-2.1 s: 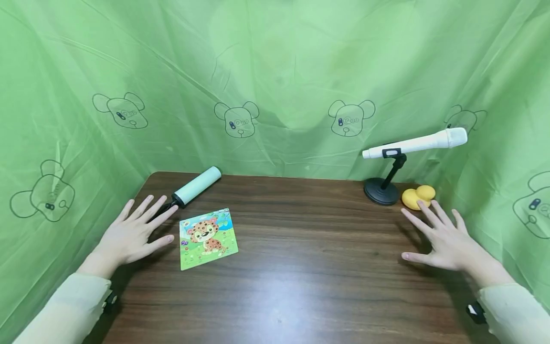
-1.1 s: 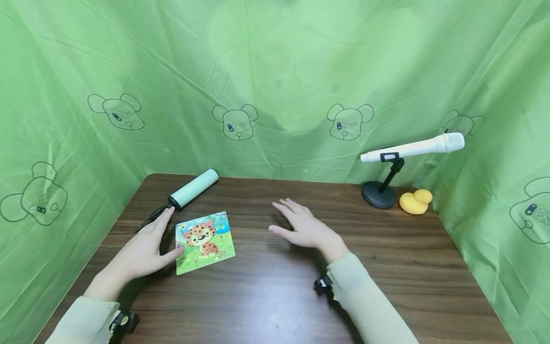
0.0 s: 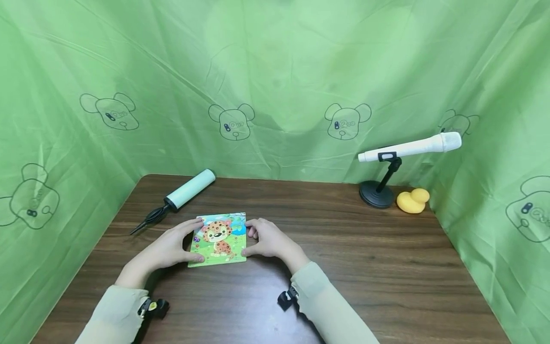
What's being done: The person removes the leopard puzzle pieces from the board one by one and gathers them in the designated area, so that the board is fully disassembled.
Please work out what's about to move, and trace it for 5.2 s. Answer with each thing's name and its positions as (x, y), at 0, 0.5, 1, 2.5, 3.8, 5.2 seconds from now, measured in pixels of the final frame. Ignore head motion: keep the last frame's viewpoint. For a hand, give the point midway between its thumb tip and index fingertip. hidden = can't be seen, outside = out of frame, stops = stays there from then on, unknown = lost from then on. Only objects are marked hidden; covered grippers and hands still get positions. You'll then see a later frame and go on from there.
leopard puzzle board: (218, 240) (230, 237) stops
blue-green corner puzzle piece: (237, 222) (249, 222) stops
orange spotted edge puzzle piece: (221, 223) (233, 221) (235, 221) stops
blue and orange corner puzzle piece: (205, 225) (216, 222) (219, 222) (222, 223) hidden hidden
left hand: (201, 242) (215, 236) (216, 235) (218, 237) (229, 239) (228, 239)
right hand: (240, 240) (251, 238) (253, 237) (251, 228) (251, 227) (252, 223)

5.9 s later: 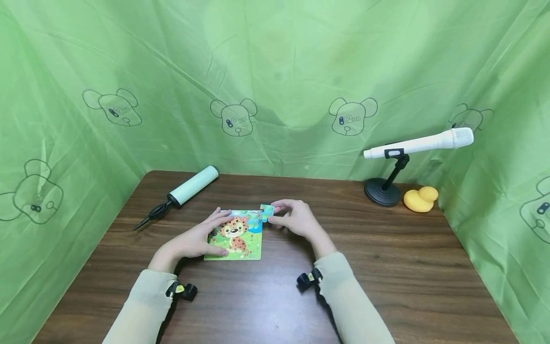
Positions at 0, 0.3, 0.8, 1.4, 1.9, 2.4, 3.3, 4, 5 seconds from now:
blue-green corner puzzle piece: (267, 213) (292, 212) (354, 213) (380, 220) stops
right hand: (268, 214) (295, 213) (358, 214) (386, 218) (387, 220) (386, 217) (379, 206) (335, 203) (243, 217)

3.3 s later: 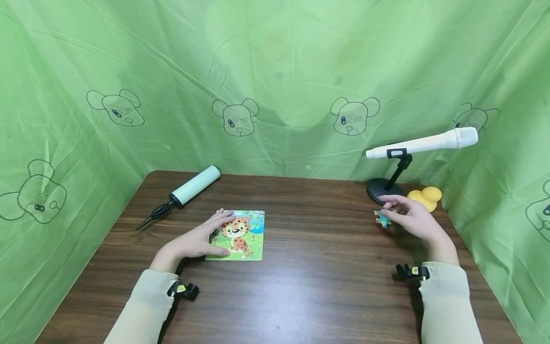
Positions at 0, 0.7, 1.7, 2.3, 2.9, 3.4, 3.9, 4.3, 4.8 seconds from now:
right hand: (382, 206) (337, 203) (245, 217) (243, 223) (241, 225) (242, 224) (240, 219) stops

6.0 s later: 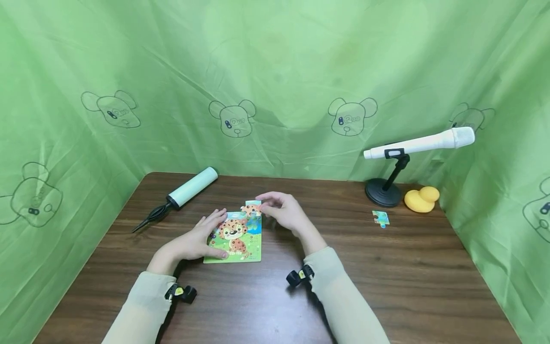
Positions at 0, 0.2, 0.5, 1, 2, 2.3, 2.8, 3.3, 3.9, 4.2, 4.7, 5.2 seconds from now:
orange spotted edge puzzle piece: (252, 208) (266, 200) (295, 203) (335, 202) (355, 214) stops
right hand: (256, 205) (271, 199) (300, 200) (342, 200) (361, 212) (360, 213) (360, 213) (360, 217) (358, 212) (342, 206) (300, 221) (253, 222)

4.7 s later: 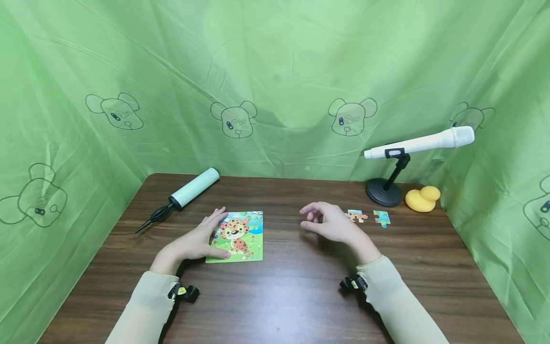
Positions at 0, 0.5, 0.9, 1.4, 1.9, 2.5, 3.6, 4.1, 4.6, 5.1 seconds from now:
right hand: (301, 220) (254, 221) (228, 223) (227, 226) (228, 227) (226, 223) (226, 226) stops

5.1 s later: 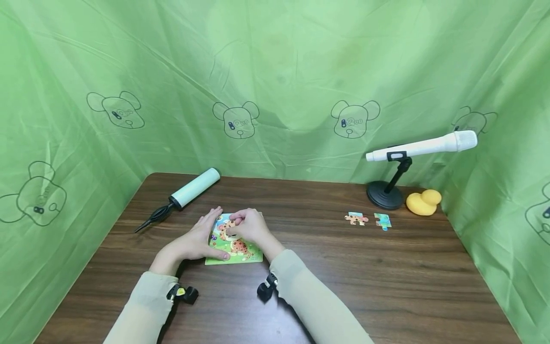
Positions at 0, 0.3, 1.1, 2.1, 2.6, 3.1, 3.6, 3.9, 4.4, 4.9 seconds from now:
blue and orange corner puzzle piece: (223, 222) (223, 222) (223, 222) (278, 203) (299, 212) (326, 208) (323, 213) stops
right hand: (225, 228) (224, 227) (222, 223) (280, 201) (302, 209) (330, 207) (329, 212) (328, 213) (328, 215) (326, 211)

